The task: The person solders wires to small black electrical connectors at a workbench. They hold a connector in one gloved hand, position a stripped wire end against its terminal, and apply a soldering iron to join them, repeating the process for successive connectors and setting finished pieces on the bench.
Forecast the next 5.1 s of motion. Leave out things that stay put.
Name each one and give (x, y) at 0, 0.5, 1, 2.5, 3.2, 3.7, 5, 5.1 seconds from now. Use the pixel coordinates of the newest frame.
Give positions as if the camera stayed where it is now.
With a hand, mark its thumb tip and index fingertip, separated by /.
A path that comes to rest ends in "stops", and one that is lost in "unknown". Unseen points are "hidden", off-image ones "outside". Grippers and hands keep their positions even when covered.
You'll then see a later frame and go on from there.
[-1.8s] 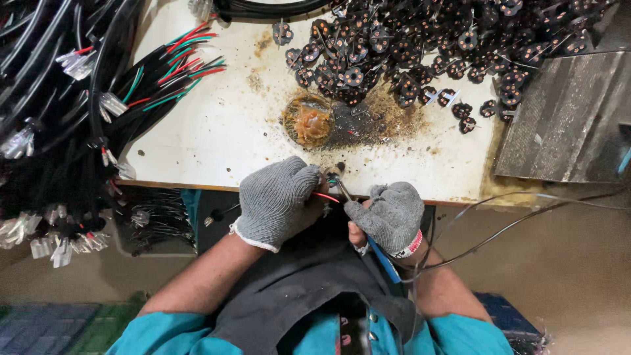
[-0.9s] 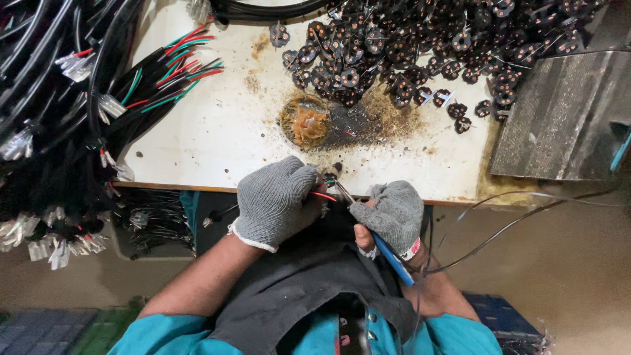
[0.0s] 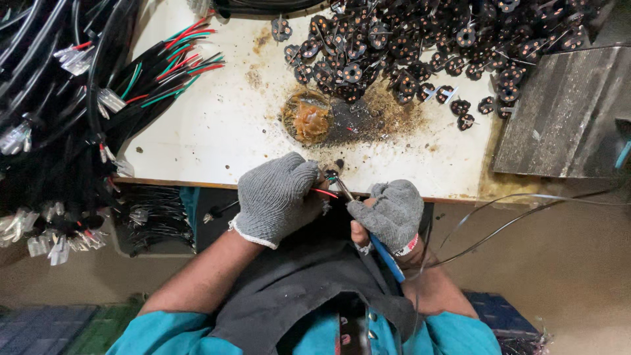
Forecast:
blue-handled soldering iron: (372, 233) (379, 215) (381, 200) (389, 200) (387, 201) (388, 205) (387, 190) (387, 189)
small round black connector: (331, 177) (331, 175) (330, 174) (336, 163) (325, 147) (335, 162) (277, 85) (275, 84)
black cable with red and green wires: (312, 190) (311, 189) (311, 185) (323, 186) (319, 184) (318, 189) (255, 114) (253, 114)
left hand: (321, 191)/(311, 184) (321, 190)/(311, 182) (321, 189)/(316, 176) (324, 203)/(323, 192) (332, 198)/(324, 192) (325, 206)/(319, 197) (280, 124)/(265, 121) (278, 121)/(263, 121)
right hand: (351, 220)/(352, 218) (353, 210)/(364, 201) (360, 190)/(363, 185) (349, 190)/(376, 187) (346, 196)/(363, 192) (344, 201)/(360, 193) (357, 171)/(364, 170) (357, 170)/(359, 166)

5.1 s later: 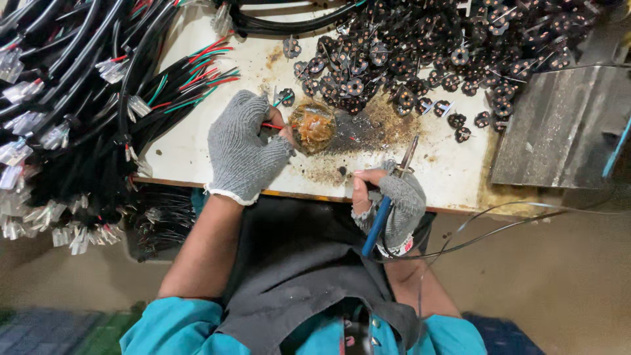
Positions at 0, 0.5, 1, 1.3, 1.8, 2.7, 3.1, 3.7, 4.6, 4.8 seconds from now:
blue-handled soldering iron: (388, 197) (383, 208) (354, 199) (365, 200) (360, 199) (361, 201) (368, 234) stops
small round black connector: (286, 97) (331, 189) (328, 191) (326, 182) stops
black cable with red and green wires: (264, 123) (291, 209) (305, 206) (306, 191) (306, 191) (312, 189) (316, 187) stops
left hand: (287, 131)/(273, 130) (313, 230)/(304, 220) (317, 216)/(309, 208) (317, 192)/(309, 186) (320, 194)/(312, 186) (321, 189)/(313, 184) stops
right hand: (360, 178)/(362, 174) (331, 205)/(349, 185) (338, 199)/(331, 186) (336, 194)/(338, 186) (335, 193)/(338, 186) (334, 201)/(337, 187) (343, 225)/(350, 211) (351, 224)/(345, 211) stops

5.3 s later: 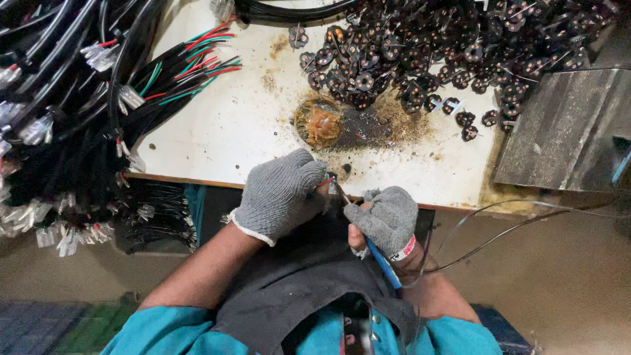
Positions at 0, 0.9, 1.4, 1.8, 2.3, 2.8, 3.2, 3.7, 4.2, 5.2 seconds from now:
blue-handled soldering iron: (368, 235) (371, 234) (376, 225) (380, 201) (370, 192) (384, 178) (368, 194) (369, 193) (420, 204) (476, 127)
black cable with red and green wires: (320, 182) (320, 184) (320, 186) (318, 186) (319, 187) (319, 189) (320, 189) (286, 201) outside outside
left hand: (326, 186)/(318, 180) (326, 184)/(320, 179) (326, 181)/(317, 180) (326, 181)/(316, 179) (325, 182)/(316, 180) (325, 182)/(316, 180) (323, 183)/(316, 178) (286, 211)/(284, 187) (401, 144)/outside (323, 204)/(315, 201)
right hand: (352, 221)/(346, 217) (353, 220)/(348, 211) (358, 218)/(361, 202) (361, 189)/(369, 175) (342, 183)/(352, 168) (357, 167)/(374, 157) (343, 179)/(344, 170) (341, 177)/(344, 170) (397, 200)/(411, 184) (449, 110)/(496, 94)

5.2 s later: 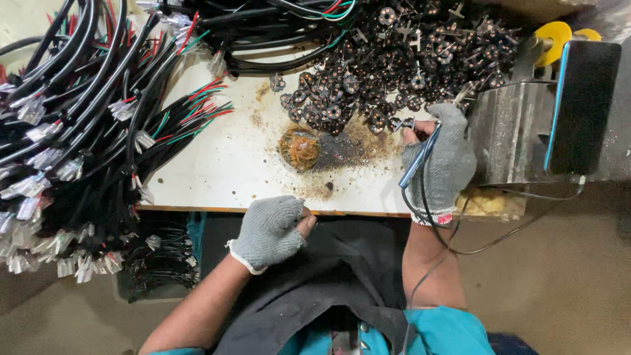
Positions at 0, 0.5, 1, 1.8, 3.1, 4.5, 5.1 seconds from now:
blue-handled soldering iron: (432, 141) (369, 222) (371, 227) (351, 201) (369, 236) (377, 230) (381, 225)
small round black connector: (406, 124) (319, 219) (319, 215) (322, 191) stops
black cable with red and green wires: hidden hidden hidden hidden (298, 248) (303, 232) (291, 226)
left hand: (313, 222)/(305, 221) (319, 229)/(325, 213) (316, 219)/(307, 211) (289, 215)/(301, 197) (296, 269)/(298, 242) (314, 236)/(310, 222) (312, 231)/(307, 224)
right hand: (408, 130)/(440, 113) (330, 224)/(342, 215) (341, 224)/(350, 211) (316, 195)/(336, 186) (328, 234)/(330, 230) (328, 233)/(334, 228) (341, 230)/(347, 215)

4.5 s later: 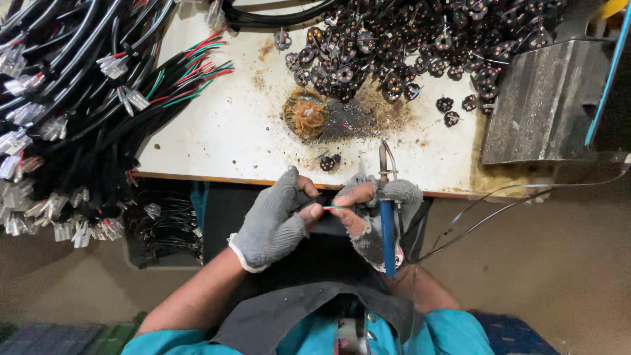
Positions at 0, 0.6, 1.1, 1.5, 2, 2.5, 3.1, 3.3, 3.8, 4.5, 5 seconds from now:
blue-handled soldering iron: (386, 208) (392, 202) (381, 207) (385, 180) (367, 182) (354, 183) (353, 185) (351, 184) (346, 186) (345, 188) (363, 216)
black cable with red and green wires: (308, 207) (294, 200) (297, 202) (257, 161) (261, 129) (258, 128) (259, 124) (258, 125) (255, 129) (259, 129) (304, 188)
left hand: (319, 211)/(315, 197) (317, 206)/(312, 199) (323, 210)/(313, 203) (286, 156)/(275, 159) (283, 131)/(269, 126) (282, 129)/(271, 126) (283, 124)/(272, 124) (283, 124)/(271, 125) (279, 126)/(268, 127) (278, 128)/(269, 129) (309, 192)/(309, 180)
right hand: (333, 209)/(341, 204) (347, 206)/(355, 190) (336, 202)/(346, 194) (345, 173)/(351, 171) (336, 166)/(344, 164) (324, 175)/(338, 167) (321, 174)/(335, 164) (321, 174)/(334, 167) (320, 174)/(332, 174) (318, 179)/(329, 173) (343, 222)/(354, 194)

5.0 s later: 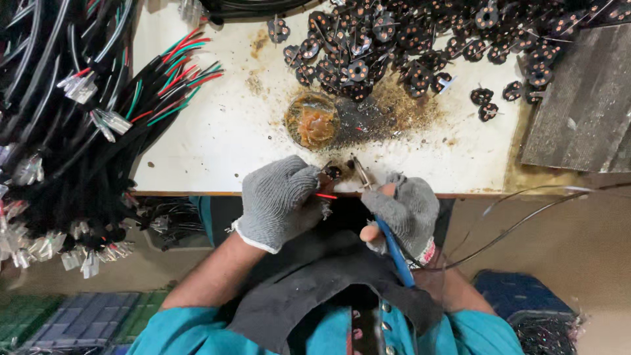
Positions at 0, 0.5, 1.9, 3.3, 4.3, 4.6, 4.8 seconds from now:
blue-handled soldering iron: (382, 223) (380, 236) (383, 236) (378, 231) (401, 213) (390, 189) (381, 187)
right hand: (360, 230)/(371, 197) (361, 232)/(360, 218) (361, 226)/(367, 224) (361, 216)/(377, 225) (375, 215)/(377, 200) (358, 187)/(357, 174) (351, 183)/(346, 172)

